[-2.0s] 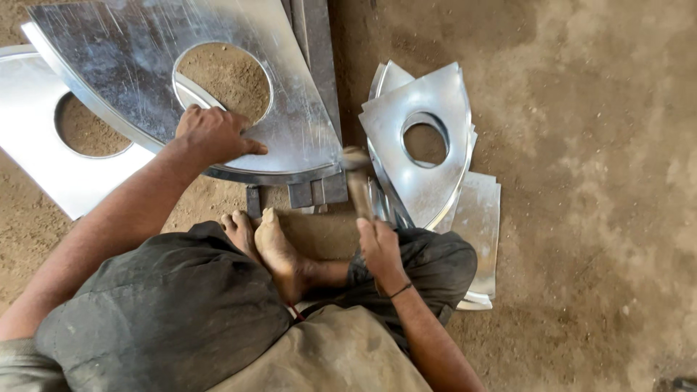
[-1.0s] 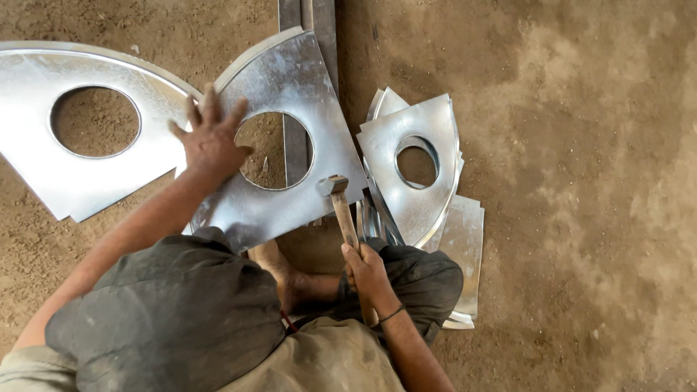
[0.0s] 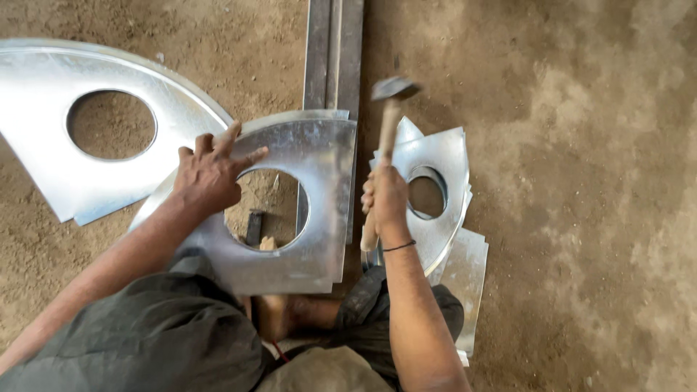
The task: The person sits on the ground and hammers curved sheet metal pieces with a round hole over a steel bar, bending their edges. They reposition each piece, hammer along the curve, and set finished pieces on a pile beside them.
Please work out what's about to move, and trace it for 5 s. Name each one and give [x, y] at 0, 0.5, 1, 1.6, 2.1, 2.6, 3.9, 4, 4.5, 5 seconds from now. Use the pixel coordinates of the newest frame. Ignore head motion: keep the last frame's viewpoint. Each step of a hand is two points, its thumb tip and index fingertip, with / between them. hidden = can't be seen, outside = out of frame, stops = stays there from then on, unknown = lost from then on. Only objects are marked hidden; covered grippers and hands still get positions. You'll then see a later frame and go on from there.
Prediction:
wooden-handled hammer: [387, 142] [387, 153] [377, 157] [365, 190] [351, 222] [353, 223] [386, 236] [381, 237] [371, 242] [359, 248]
quarter-round metal sheet with hole: [267, 207] [266, 210] [265, 210] [271, 203] [311, 184] [316, 186] [326, 187] [329, 189] [330, 191] [336, 197]
left hand: [222, 184]/[263, 156] [220, 183]/[264, 157] [219, 185]/[262, 156] [237, 178]/[269, 142] [246, 189]/[234, 189] [246, 192]/[240, 205] [259, 224]/[263, 228] [274, 247]/[264, 261] [266, 233]/[262, 245] [272, 228]/[268, 237]
right hand: [382, 162]/[371, 180] [379, 167]/[368, 187] [371, 171]/[365, 192] [357, 204]/[355, 221] [346, 239]/[343, 251] [347, 239]/[346, 252] [370, 258]/[367, 268] [366, 258]/[363, 270] [358, 264]/[355, 276] [346, 270]/[344, 278]

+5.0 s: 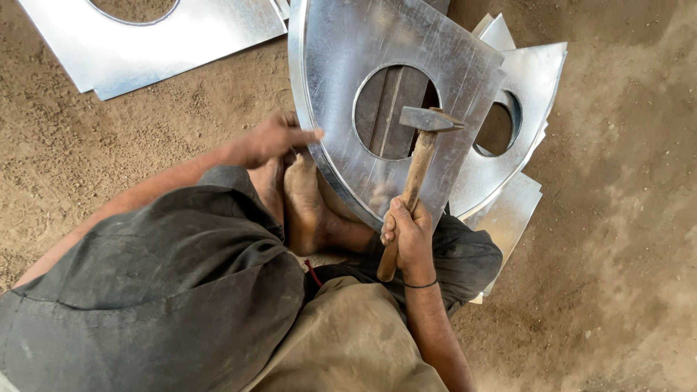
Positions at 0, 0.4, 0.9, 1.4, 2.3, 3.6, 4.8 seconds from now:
wooden-handled hammer: [416, 176] [405, 174] [405, 175] [418, 119] [426, 112] [410, 106] [451, 158]
quarter-round metal sheet with hole: [396, 111] [395, 109] [382, 92] [402, 68] [412, 66] [399, 71] [399, 71]
short dark steel punch: hidden hidden hidden hidden [282, 101] [389, 86] [389, 98]
left hand: [320, 138]/[313, 147] [304, 128]/[309, 131] [312, 56]/[295, 19] [324, 127]/[322, 130] [299, 131]/[283, 119] [380, 109]/[383, 89] [379, 117]/[383, 94]
right hand: [398, 199]/[393, 207] [386, 199]/[383, 205] [387, 200]/[385, 205] [398, 140]/[397, 152] [395, 130]/[401, 135] [384, 136]/[388, 140] [429, 203]/[425, 202]

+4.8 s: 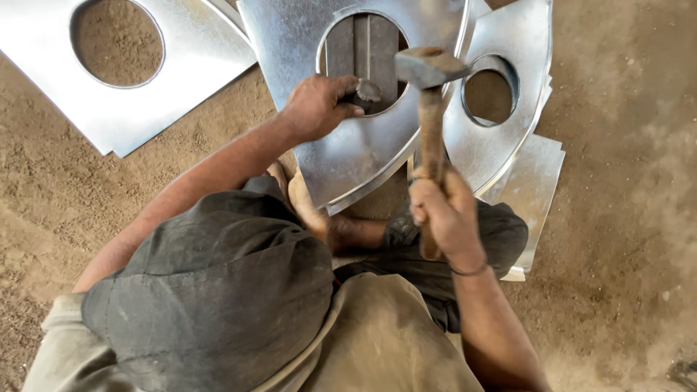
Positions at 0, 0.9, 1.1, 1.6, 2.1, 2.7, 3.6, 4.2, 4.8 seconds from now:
wooden-handled hammer: [431, 136] [445, 175] [452, 171] [413, 165] [444, 156] [434, 164] [628, 160] [655, 269] [492, 145]
right hand: [420, 185]/[417, 186] [434, 215]/[426, 227] [442, 215]/[432, 227] [410, 201]/[413, 214] [430, 192]/[427, 207] [431, 204]/[425, 215] [585, 239]/[534, 217] [687, 289]/[604, 235] [485, 200]/[473, 214]

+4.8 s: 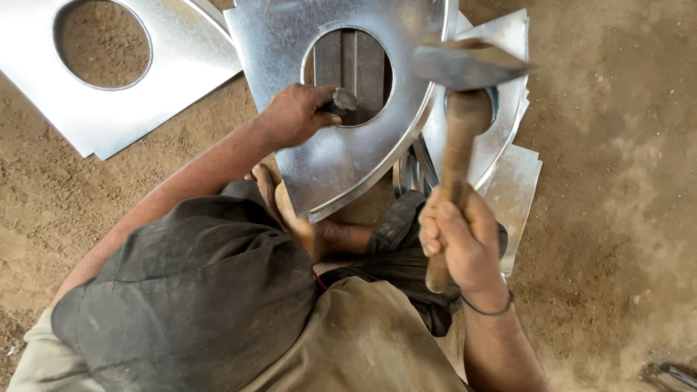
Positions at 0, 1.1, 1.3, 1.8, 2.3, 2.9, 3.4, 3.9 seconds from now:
wooden-handled hammer: [457, 152] [385, 208] [379, 221] [396, 237] [401, 237] [373, 221] stops
quarter-round metal sheet with hole: [347, 77] [347, 77] [347, 80] [344, 80] [347, 77] [350, 73] [352, 76] [326, 82]
short dark steel punch: [339, 102] [304, 102] [326, 109] [294, 84] [236, 115] [272, 90] [367, 196] [392, 212]
left hand: [337, 124]/[332, 105] [321, 122]/[311, 102] [337, 131]/[314, 111] [319, 97]/[307, 88] [263, 122]/[248, 121] [298, 107]/[293, 99] [346, 161]/[361, 133] [328, 148]/[307, 114]
right hand: [446, 203]/[436, 216] [390, 241]/[405, 238] [383, 255]/[398, 250] [396, 268]/[412, 271] [409, 266]/[423, 266] outside [388, 168]/[372, 170] [407, 184]/[395, 191]

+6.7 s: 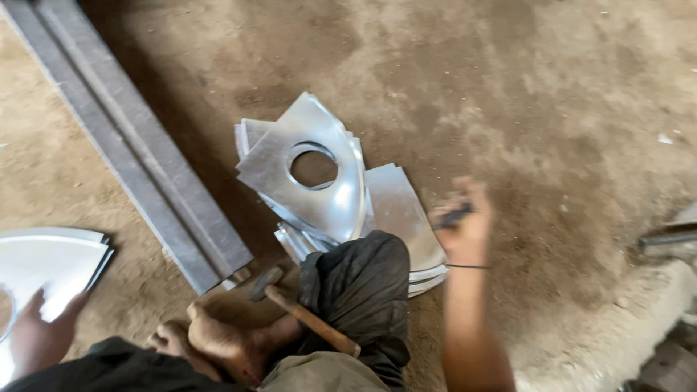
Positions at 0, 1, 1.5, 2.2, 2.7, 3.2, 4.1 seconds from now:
wooden-handled hammer: [300, 314] [300, 314] [300, 314] [300, 314] [292, 308] [285, 302] [272, 266]
quarter-round metal sheet with hole: [33, 285] outside stops
quarter-round metal sheet with hole: [313, 167] [313, 167] [310, 165] [301, 161] [219, 212] [181, 239] [200, 232]
short dark steel punch: [454, 216] [179, 299] hidden hidden hidden hidden hidden
left hand: [101, 283]/[58, 270] [196, 296]/[190, 287] [150, 299]/[114, 283] [145, 274]/[145, 273] [161, 251]/[164, 256] [114, 297]/[74, 302] [117, 293]/[74, 279]
right hand: [479, 190]/[464, 196] [289, 232]/[302, 220] [330, 204]/[350, 198] [309, 213]/[309, 209] [168, 337]/[183, 324] [290, 315]/[288, 292] [280, 280]/[277, 286]

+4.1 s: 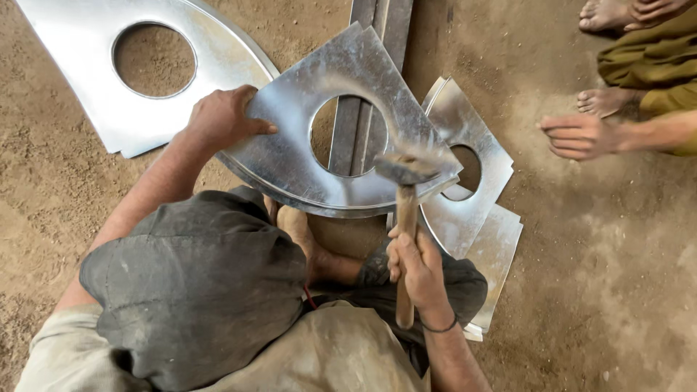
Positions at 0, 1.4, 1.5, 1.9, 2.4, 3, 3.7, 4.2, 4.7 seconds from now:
wooden-handled hammer: [406, 223] [375, 224] [407, 212] [407, 211] [371, 218] [408, 212] [400, 209] [364, 213] [370, 204]
quarter-round metal sheet with hole: [348, 136] [358, 147] [358, 150] [362, 151] [367, 150] [371, 152] stops
left hand: [275, 134]/[253, 96] [289, 152]/[257, 129] [288, 156]/[258, 139] [294, 163]/[264, 150] [299, 168]/[272, 159] [298, 173]/[287, 175] [300, 183]/[287, 182] [308, 188]/[293, 182] [314, 162]/[307, 165]
right hand: [403, 240]/[392, 240] [374, 227]/[373, 241] [395, 221]/[386, 244] [394, 221]/[383, 238] [378, 225]/[373, 241] [396, 217]/[381, 231] [391, 210]/[373, 227] [361, 211]/[354, 227] [371, 206]/[361, 223]

